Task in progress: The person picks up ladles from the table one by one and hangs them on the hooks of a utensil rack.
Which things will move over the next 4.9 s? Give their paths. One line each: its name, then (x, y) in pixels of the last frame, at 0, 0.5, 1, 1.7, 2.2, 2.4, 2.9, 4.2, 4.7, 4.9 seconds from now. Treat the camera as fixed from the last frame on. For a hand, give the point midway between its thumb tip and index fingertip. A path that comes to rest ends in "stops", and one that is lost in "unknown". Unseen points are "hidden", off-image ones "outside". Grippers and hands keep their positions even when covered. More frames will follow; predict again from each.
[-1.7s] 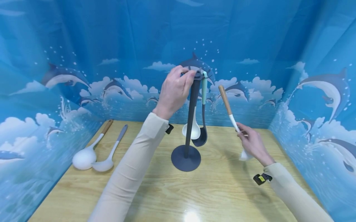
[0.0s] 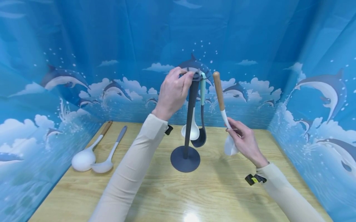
white ladle with wooden handle: (225, 118) (224, 117) (219, 118) (215, 118) (211, 119) (208, 119) (206, 119) stops
right hand: (226, 123) (224, 123) (221, 123) (217, 125) (211, 126) (208, 126) (206, 126) (215, 99) (207, 76) (201, 73)

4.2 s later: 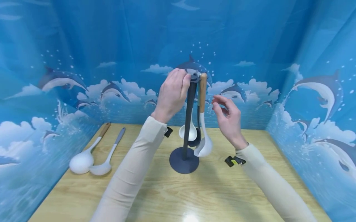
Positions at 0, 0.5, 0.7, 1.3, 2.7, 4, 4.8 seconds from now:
left hand: (188, 80) (188, 79) (188, 79) (187, 79) (180, 75) (145, 128) (122, 146)
right hand: (213, 100) (206, 77) (199, 74) (193, 75) stops

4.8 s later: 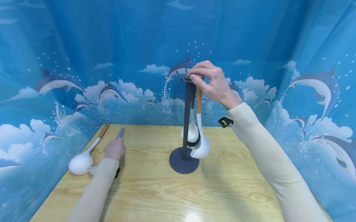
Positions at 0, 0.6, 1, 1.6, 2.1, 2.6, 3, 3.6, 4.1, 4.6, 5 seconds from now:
grey ladle with grey handle: (117, 138) (115, 145) (114, 146) (122, 145) (131, 140) (134, 133) (137, 128) (140, 120) (148, 115) (154, 111) (157, 110)
left hand: (120, 146) (114, 152) (113, 152) (117, 148) (127, 147) (134, 135) (137, 132) (141, 121) (149, 119) (155, 116) (158, 114)

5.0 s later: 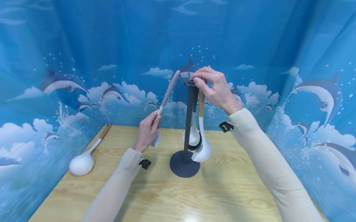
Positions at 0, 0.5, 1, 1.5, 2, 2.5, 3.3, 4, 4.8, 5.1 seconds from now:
grey ladle with grey handle: (160, 112) (161, 112) (163, 113) (165, 114) (171, 115) (176, 116) stops
left hand: (161, 116) (162, 116) (164, 118) (166, 118) (172, 118) (177, 121) (176, 120) (166, 123) (148, 131) (143, 132)

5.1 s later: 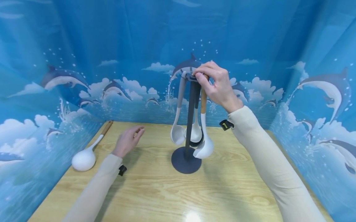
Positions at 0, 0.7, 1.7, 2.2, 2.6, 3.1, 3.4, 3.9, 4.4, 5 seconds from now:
round white ladle with wooden handle: (96, 143) (96, 143) (97, 142) (103, 140) (99, 136) (99, 132) (99, 130) (100, 125) (101, 122) (106, 116)
left hand: (144, 129) (117, 133) (93, 150) (98, 150) (93, 143) (96, 137) (96, 137) (97, 133) (99, 129) (106, 122)

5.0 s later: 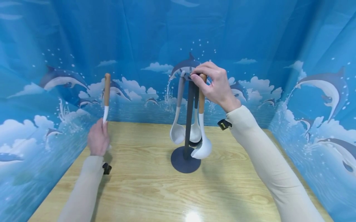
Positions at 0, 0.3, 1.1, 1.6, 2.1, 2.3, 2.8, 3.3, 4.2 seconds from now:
round white ladle with wooden handle: (105, 116) (110, 113) (128, 109) (140, 110) (144, 110) (146, 110) (151, 111) (156, 112) (162, 116)
left hand: (105, 122) (110, 120) (127, 112) (139, 113) (144, 114) (146, 113) (151, 114) (156, 115) (162, 123)

